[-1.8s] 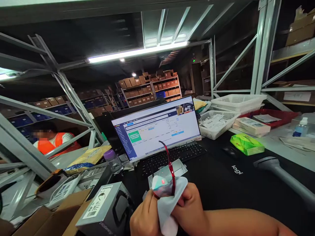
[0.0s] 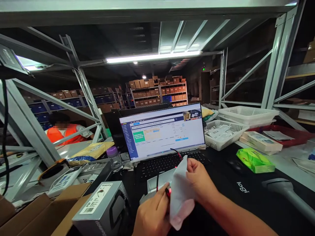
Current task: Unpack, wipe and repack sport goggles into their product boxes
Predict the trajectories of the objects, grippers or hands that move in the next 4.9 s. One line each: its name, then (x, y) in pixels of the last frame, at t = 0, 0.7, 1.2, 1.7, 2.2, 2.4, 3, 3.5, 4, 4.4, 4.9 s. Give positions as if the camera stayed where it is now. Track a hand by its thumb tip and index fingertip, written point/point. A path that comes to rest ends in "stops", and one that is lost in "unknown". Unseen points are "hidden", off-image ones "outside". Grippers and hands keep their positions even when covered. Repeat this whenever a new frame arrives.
red-framed sport goggles: (169, 191) (173, 208) (174, 210) (172, 213) (168, 206) (171, 211) (174, 212) (164, 194) (160, 184) (171, 183) (161, 205)
white cleaning cloth: (181, 193) (190, 193) (187, 210) (188, 219) (185, 226) (191, 216) (192, 212) (199, 164) (174, 197) (184, 197) (167, 233)
left hand: (167, 203)/(170, 193) (161, 213)/(169, 206) (164, 219)/(171, 203) (165, 210)/(169, 206) (166, 207)/(166, 203) (164, 215)/(163, 206) (166, 215)/(166, 209) (150, 196)/(150, 194) (153, 189)/(153, 188) (161, 202)/(160, 179) (153, 206)/(164, 181)
right hand: (177, 179)/(190, 178) (183, 184)/(178, 180) (190, 194)/(189, 200) (184, 210)/(187, 211) (177, 217)/(184, 213) (189, 218)/(201, 203) (190, 212)/(202, 196) (195, 152)/(208, 156) (170, 179)/(183, 185) (178, 171)/(193, 178) (164, 214)/(171, 219)

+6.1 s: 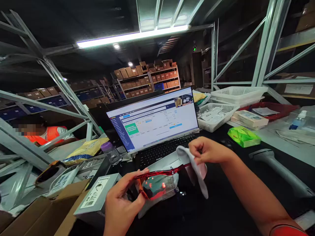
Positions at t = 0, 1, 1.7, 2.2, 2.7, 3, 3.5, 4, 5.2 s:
red-framed sport goggles: (157, 184) (156, 170) (156, 169) (156, 162) (158, 164) (162, 167) (162, 167) (159, 165) (164, 176)
white cleaning cloth: (196, 168) (222, 161) stops
left hand: (143, 185)/(143, 173) (143, 179)/(141, 161) (147, 173)/(142, 160) (144, 168)/(145, 172) (139, 169)/(142, 173) (135, 179)/(140, 171) (135, 181)/(139, 174) (137, 174)/(140, 172) (161, 183)/(159, 165)
right hand: (190, 165)/(200, 155) (173, 159)/(168, 162) (172, 162)/(168, 164) (176, 153)/(172, 154) (180, 152)/(174, 154) (179, 149)/(173, 150) (178, 152)/(175, 156) (181, 154)/(179, 159) (179, 157)/(174, 157)

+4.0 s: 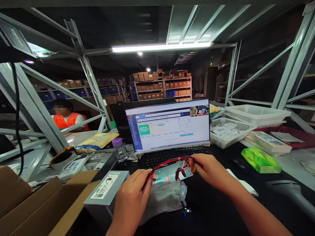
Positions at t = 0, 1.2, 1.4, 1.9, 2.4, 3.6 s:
red-framed sport goggles: (172, 171) (175, 184) (174, 182) (167, 176) (158, 173) (164, 175)
white cleaning cloth: (243, 184) (243, 184) (243, 184) (220, 176) (198, 171) (162, 188)
left hand: (151, 175)/(153, 174) (172, 191)/(171, 171) (168, 188)/(170, 176) (163, 182)/(163, 169) (160, 177)/(158, 167) (164, 186)/(162, 172)
right hand: (195, 164)/(192, 169) (192, 167)/(187, 166) (195, 165)/(190, 155) (226, 184)/(223, 183) (206, 155)/(202, 166) (161, 187)/(164, 183)

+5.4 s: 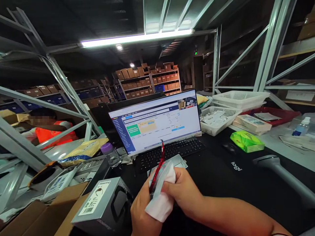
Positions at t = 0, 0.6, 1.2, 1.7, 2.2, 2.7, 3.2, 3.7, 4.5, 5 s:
red-framed sport goggles: (157, 178) (138, 170) (141, 172) (134, 178) (139, 181) (142, 180) (142, 186) (150, 185) (153, 183) (159, 182)
white cleaning cloth: (162, 191) (172, 160) (156, 189) (155, 195) (163, 190) (160, 192) (166, 196) (182, 168) (182, 165) (157, 213)
left hand: (161, 191)/(155, 176) (144, 174)/(140, 164) (147, 175)/(147, 170) (145, 178)/(146, 170) (143, 174)/(146, 172) (150, 181)/(152, 174) (149, 179)/(153, 176) (141, 172)/(148, 172) (155, 187)/(146, 167) (161, 191)/(150, 170)
right hand: (155, 190)/(159, 187) (173, 154)/(168, 164) (149, 197)/(151, 206) (150, 201)/(147, 203) (162, 193)/(168, 203) (156, 198)/(161, 211) (163, 202)/(173, 208) (179, 167)/(184, 173) (182, 158)/(186, 167) (151, 206)/(152, 200)

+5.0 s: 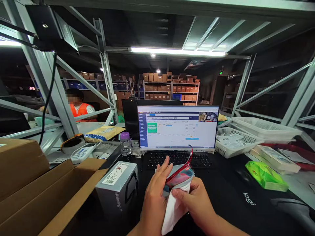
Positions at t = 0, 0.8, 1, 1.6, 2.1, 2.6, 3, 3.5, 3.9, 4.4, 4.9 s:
red-framed sport goggles: (178, 177) (179, 188) (170, 182) (167, 181) (182, 170) (196, 186) (181, 169) (188, 181) (163, 166) (174, 151) (208, 130)
white cleaning cloth: (175, 202) (198, 164) (188, 177) (182, 180) (186, 182) (206, 193) (180, 184) (195, 174) (229, 179) (231, 194) (231, 194)
left hand: (176, 187)/(172, 164) (167, 190)/(181, 170) (164, 185)/(174, 168) (173, 186)/(180, 175) (173, 185)/(174, 169) (182, 191)/(191, 180) (179, 186)/(178, 181) (182, 187)/(181, 186) (170, 176)/(167, 175) (175, 145)/(174, 147) (189, 175)/(186, 174)
right hand: (172, 193)/(170, 190) (204, 182)/(192, 173) (195, 196)/(178, 180) (178, 188)/(181, 196) (179, 186)/(179, 182) (202, 167)/(198, 167) (182, 182)/(182, 171) (202, 153)/(193, 160) (223, 168)/(227, 166) (195, 171)/(189, 172) (227, 143)/(220, 143)

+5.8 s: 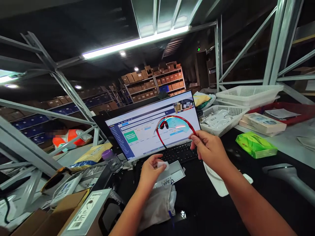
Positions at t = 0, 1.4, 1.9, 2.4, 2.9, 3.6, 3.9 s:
red-framed sport goggles: (171, 127) (156, 141) (155, 154) (164, 171) (163, 171) (154, 175) (155, 169)
printed protective lens film: (166, 176) (145, 181) (144, 194) (150, 188) (153, 187) (154, 187) (157, 186)
left hand: (167, 164)/(163, 157) (143, 178)/(139, 165) (136, 173)/(135, 166) (139, 183)/(141, 180) (142, 181)/(146, 179) (136, 180)/(140, 174) (143, 175)/(144, 175)
right hand: (192, 136)/(189, 142) (174, 153)/(176, 161) (175, 162)/(173, 162) (185, 154)/(175, 152) (184, 157)/(178, 156) (172, 169)/(172, 172) (162, 177)/(164, 170)

